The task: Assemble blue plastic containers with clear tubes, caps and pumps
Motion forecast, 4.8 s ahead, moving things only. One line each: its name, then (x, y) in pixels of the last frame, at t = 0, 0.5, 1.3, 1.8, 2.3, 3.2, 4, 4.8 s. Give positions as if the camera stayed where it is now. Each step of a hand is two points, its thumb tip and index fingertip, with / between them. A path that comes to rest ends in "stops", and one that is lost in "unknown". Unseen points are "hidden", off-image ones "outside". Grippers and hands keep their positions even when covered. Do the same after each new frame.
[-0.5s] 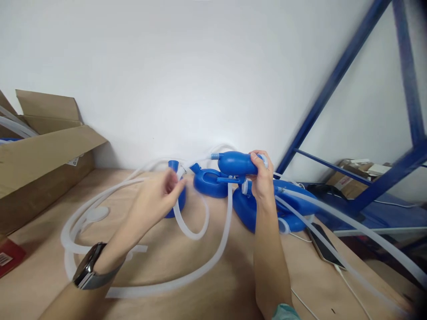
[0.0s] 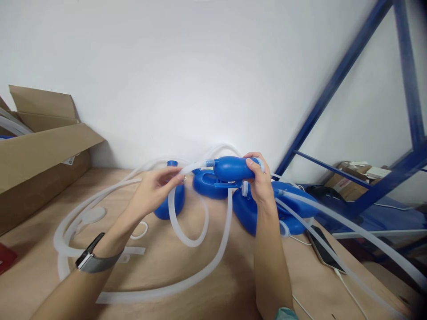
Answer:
blue bottle-shaped pump with cap: (234, 169) (218, 180) (216, 175) (214, 172) (214, 178) (207, 179) (213, 176) (181, 150)
clear tube with connector cap: (191, 243) (187, 247) (177, 234) (177, 234) (193, 227) (191, 226) (190, 233) (185, 241)
left hand: (186, 176)/(185, 170) (187, 181)/(193, 171) (183, 171)/(188, 165) (183, 173)/(182, 188) (188, 177)/(170, 195) (182, 175)/(168, 196) (185, 177)/(179, 193) (166, 162)/(165, 163)
right hand: (245, 159)/(246, 160) (226, 171)/(230, 164) unknown

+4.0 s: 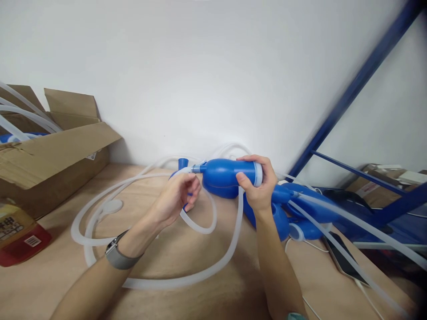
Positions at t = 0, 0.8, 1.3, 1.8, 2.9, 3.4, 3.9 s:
blue bottle-shaped pump with cap: (227, 174) (195, 148) (180, 157) (188, 169) (206, 179) stops
blue plastic container: (183, 171) (183, 171) (178, 192) (179, 200) (197, 204) stops
clear tube with connector cap: (202, 229) (198, 235) (193, 221) (196, 219) (204, 230) stops
white plastic ring: (153, 222) (153, 222) (153, 222) (153, 222) (153, 221) (165, 213) (161, 191)
left hand: (200, 174)/(194, 189) (181, 159)/(179, 160) (175, 163)/(172, 160) (184, 173)/(181, 166) (154, 224)/(152, 213) (165, 220)/(166, 215) (162, 198)/(162, 194)
right hand: (236, 172)/(245, 161) (234, 164)/(237, 147) (176, 208)/(174, 191) (183, 205)/(174, 197) (212, 201)/(212, 189) (212, 203)/(208, 181) (211, 202)/(204, 186)

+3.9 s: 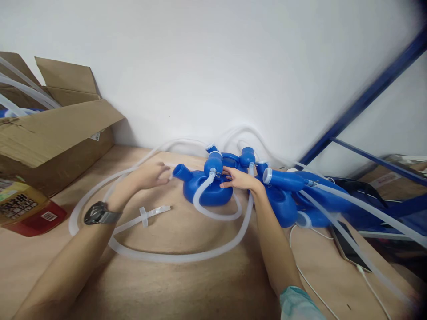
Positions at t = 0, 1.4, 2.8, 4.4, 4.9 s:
blue bottle-shaped pump with cap: (213, 164) (211, 172) (210, 177) (269, 136) (242, 138)
blue plastic container: (206, 189) (203, 197) (201, 204) (241, 167) (229, 165)
clear tube with connector cap: (215, 216) (215, 216) (215, 216) (73, 193) (129, 149)
white plastic ring: (168, 174) hidden (172, 201) (217, 117) (194, 131)
left hand: (169, 182)/(168, 177) (187, 163)/(191, 173) (185, 180)/(184, 187) (70, 121)/(78, 113) (113, 146)/(115, 138)
right hand: (219, 187)/(211, 171) (217, 193)/(212, 185) (216, 196)/(215, 193) (257, 159)/(260, 151) (245, 157)/(245, 150)

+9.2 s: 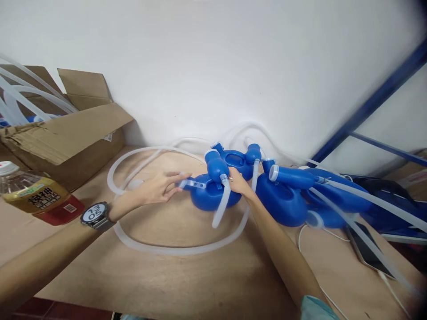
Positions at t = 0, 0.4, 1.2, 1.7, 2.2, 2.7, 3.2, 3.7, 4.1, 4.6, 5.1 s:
clear tube with connector cap: (115, 187) (107, 198) (125, 185) (125, 183) (132, 187) (131, 185) (132, 185) (134, 184) (132, 185) (130, 186) (124, 168)
left hand: (181, 188)/(191, 175) (188, 181)/(188, 173) (195, 177)/(197, 179) (194, 179)/(196, 177) (194, 173)/(196, 177) (197, 175)/(197, 178) (197, 178)/(195, 179) (198, 176)/(194, 176) (197, 178)/(195, 179) (194, 176)/(192, 172) (143, 196)/(141, 188)

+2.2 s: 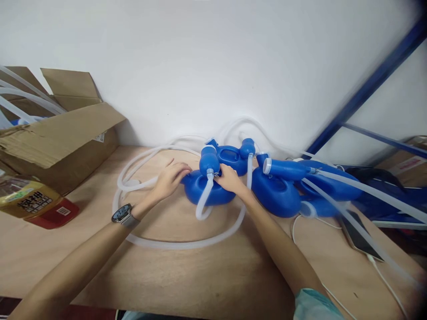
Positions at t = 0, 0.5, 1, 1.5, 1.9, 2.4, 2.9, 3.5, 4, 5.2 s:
blue bottle-shaped pump with cap: (209, 160) (209, 161) (208, 161) (208, 160) (207, 161) (209, 160) (213, 157) (186, 153) (178, 154) (126, 140)
blue plastic container: (208, 188) (208, 189) (208, 189) (208, 189) (207, 190) (208, 189) (209, 185) (187, 180) (176, 179) (118, 169)
clear tube with connector cap: (123, 186) (123, 184) (124, 184) (126, 183) (124, 184) (122, 185) (117, 168) (97, 164) (87, 156) (93, 114)
round translucent cap: hidden hidden hidden hidden hidden hidden (134, 185) (139, 191) (141, 192) (171, 233)
left hand: (187, 170)/(190, 173) (190, 172)/(191, 175) (191, 174)/(189, 176) (191, 173)/(188, 173) (190, 175)/(188, 175) (187, 173)/(185, 169) (138, 195)/(136, 187) (142, 195)/(141, 185) (143, 196)/(142, 186) (175, 248)/(185, 224)
right hand: (212, 175)/(211, 172) (212, 174)/(211, 171) (212, 175)/(211, 171) (212, 175)/(211, 171) (212, 175)/(211, 172) (212, 175)/(211, 171) (214, 171)/(213, 166) (192, 168)/(189, 157) (181, 166)/(178, 157) (121, 160)/(132, 145)

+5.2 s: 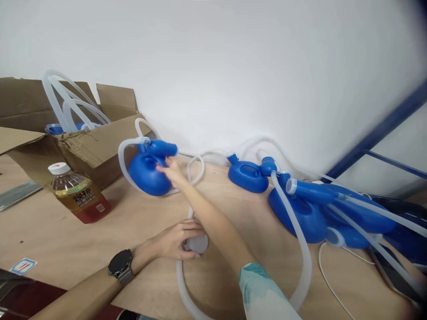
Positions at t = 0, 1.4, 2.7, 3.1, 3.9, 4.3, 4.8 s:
blue bottle-shaped pump with cap: (160, 148) (160, 157) stops
blue plastic container: (150, 173) (164, 183) stops
clear tube with connector cap: (140, 124) (173, 204) stops
round translucent cap: (196, 243) (201, 245) (220, 204) (224, 208) (223, 206) (224, 207) (234, 182)
blue plastic container: (248, 175) (248, 175) (245, 174) (247, 176) (241, 177) stops
blue bottle-shaped pump: (268, 166) (268, 166) (268, 166) (270, 162) (264, 171) (263, 171) (260, 173)
left hand: (200, 259)/(209, 236) (203, 258)/(214, 239) (222, 206)/(220, 198) (226, 212)/(225, 201) (227, 209)/(225, 199) (227, 210)/(225, 199) (238, 184)/(236, 176)
right hand: (153, 165)/(162, 152) (202, 182)/(205, 171) (239, 178)/(241, 169) (255, 163)/(260, 156) (260, 183)/(270, 165) (257, 183)/(267, 161) (254, 187)/(265, 160)

